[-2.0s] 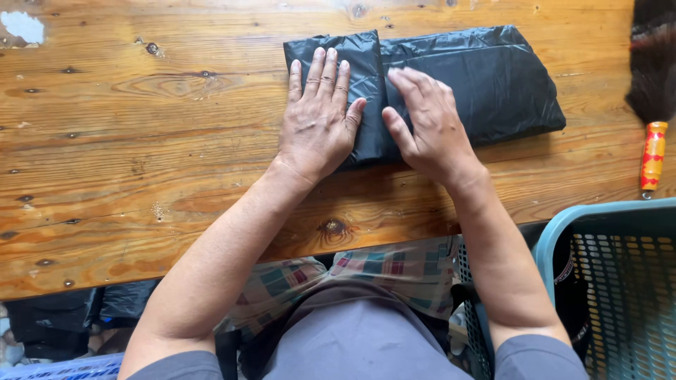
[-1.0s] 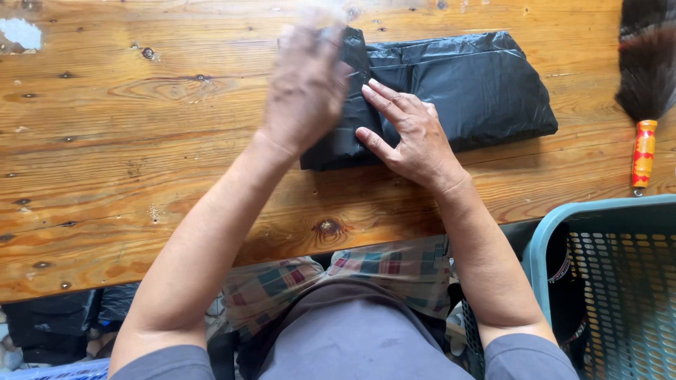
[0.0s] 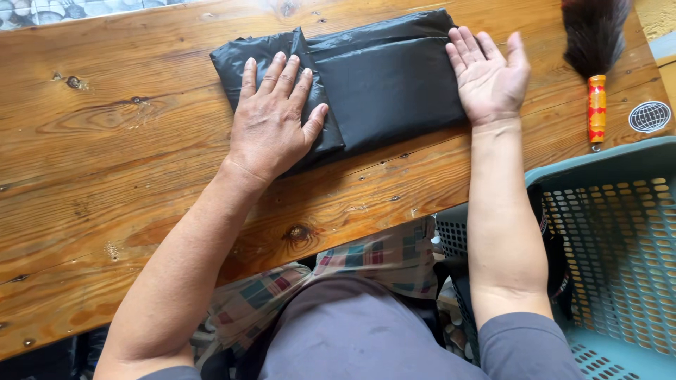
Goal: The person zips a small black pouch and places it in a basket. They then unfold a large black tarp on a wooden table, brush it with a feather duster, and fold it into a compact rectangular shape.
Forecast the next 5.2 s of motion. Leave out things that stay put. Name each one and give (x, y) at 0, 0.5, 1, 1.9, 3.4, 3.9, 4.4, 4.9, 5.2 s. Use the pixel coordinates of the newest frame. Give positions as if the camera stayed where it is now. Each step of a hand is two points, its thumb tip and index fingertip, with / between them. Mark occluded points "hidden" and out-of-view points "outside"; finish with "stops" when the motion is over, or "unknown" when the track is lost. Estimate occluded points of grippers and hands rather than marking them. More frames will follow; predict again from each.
black folded tarp: (354, 90) (357, 88) (363, 89) (327, 91) (325, 95) (314, 93) (316, 92) stops
left hand: (326, 107)/(309, 70) (324, 105)/(308, 69) (323, 104)/(308, 70) (322, 103)/(306, 66) (332, 118)/(306, 68) (333, 120)/(306, 68) (329, 120)/(337, 75) (337, 141)/(331, 90) (336, 144)/(332, 84)
right hand: (517, 34)/(483, 31) (517, 110)/(518, 111) (470, 84)/(481, 87) (400, 128)/(392, 76) (413, 109)/(402, 69) (368, 140)/(341, 73) (357, 144)/(332, 99) (345, 109)/(332, 58) (342, 116)/(325, 85)

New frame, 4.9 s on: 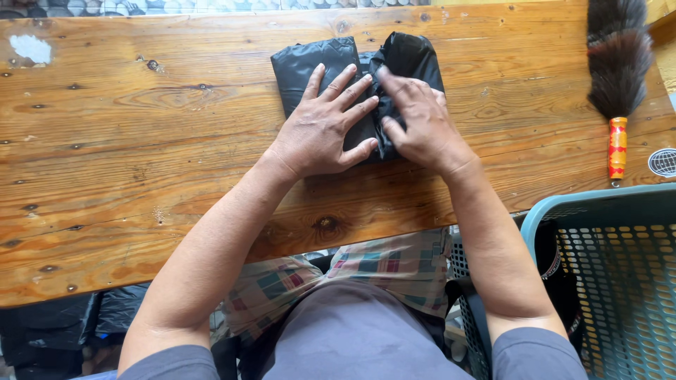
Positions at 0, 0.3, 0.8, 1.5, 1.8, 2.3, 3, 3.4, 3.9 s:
black folded tarp: (362, 100) (365, 102) (367, 101) (403, 95) (408, 101) (410, 95) (380, 100) (375, 97) (373, 95)
left hand: (377, 143)/(377, 98) (376, 145)/(379, 92) (379, 149)/(379, 104) (376, 148)/(381, 90) (377, 148)/(381, 98) (394, 141)/(388, 107) (411, 135)/(429, 114) (425, 82)/(430, 61) (425, 105)/(444, 69)
right hand: (386, 117)/(380, 71) (381, 124)/(370, 95) (401, 106)/(401, 75) (458, 104)/(473, 96) (468, 104)/(488, 94) (466, 108)/(487, 98) (461, 104)/(465, 82) (461, 129)/(433, 98) (446, 117)/(424, 103)

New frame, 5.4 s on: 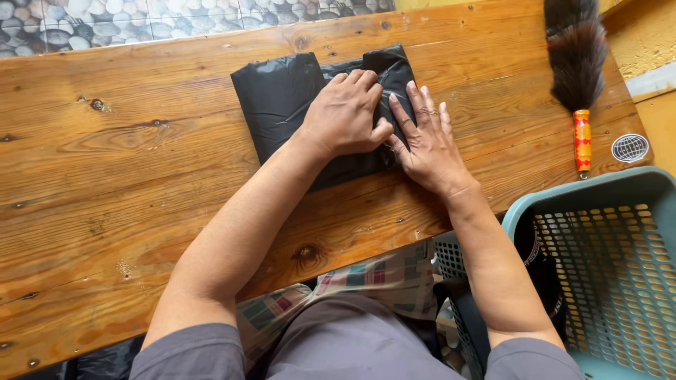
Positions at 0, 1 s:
right hand: (387, 140)/(389, 100) (388, 134)/(401, 112)

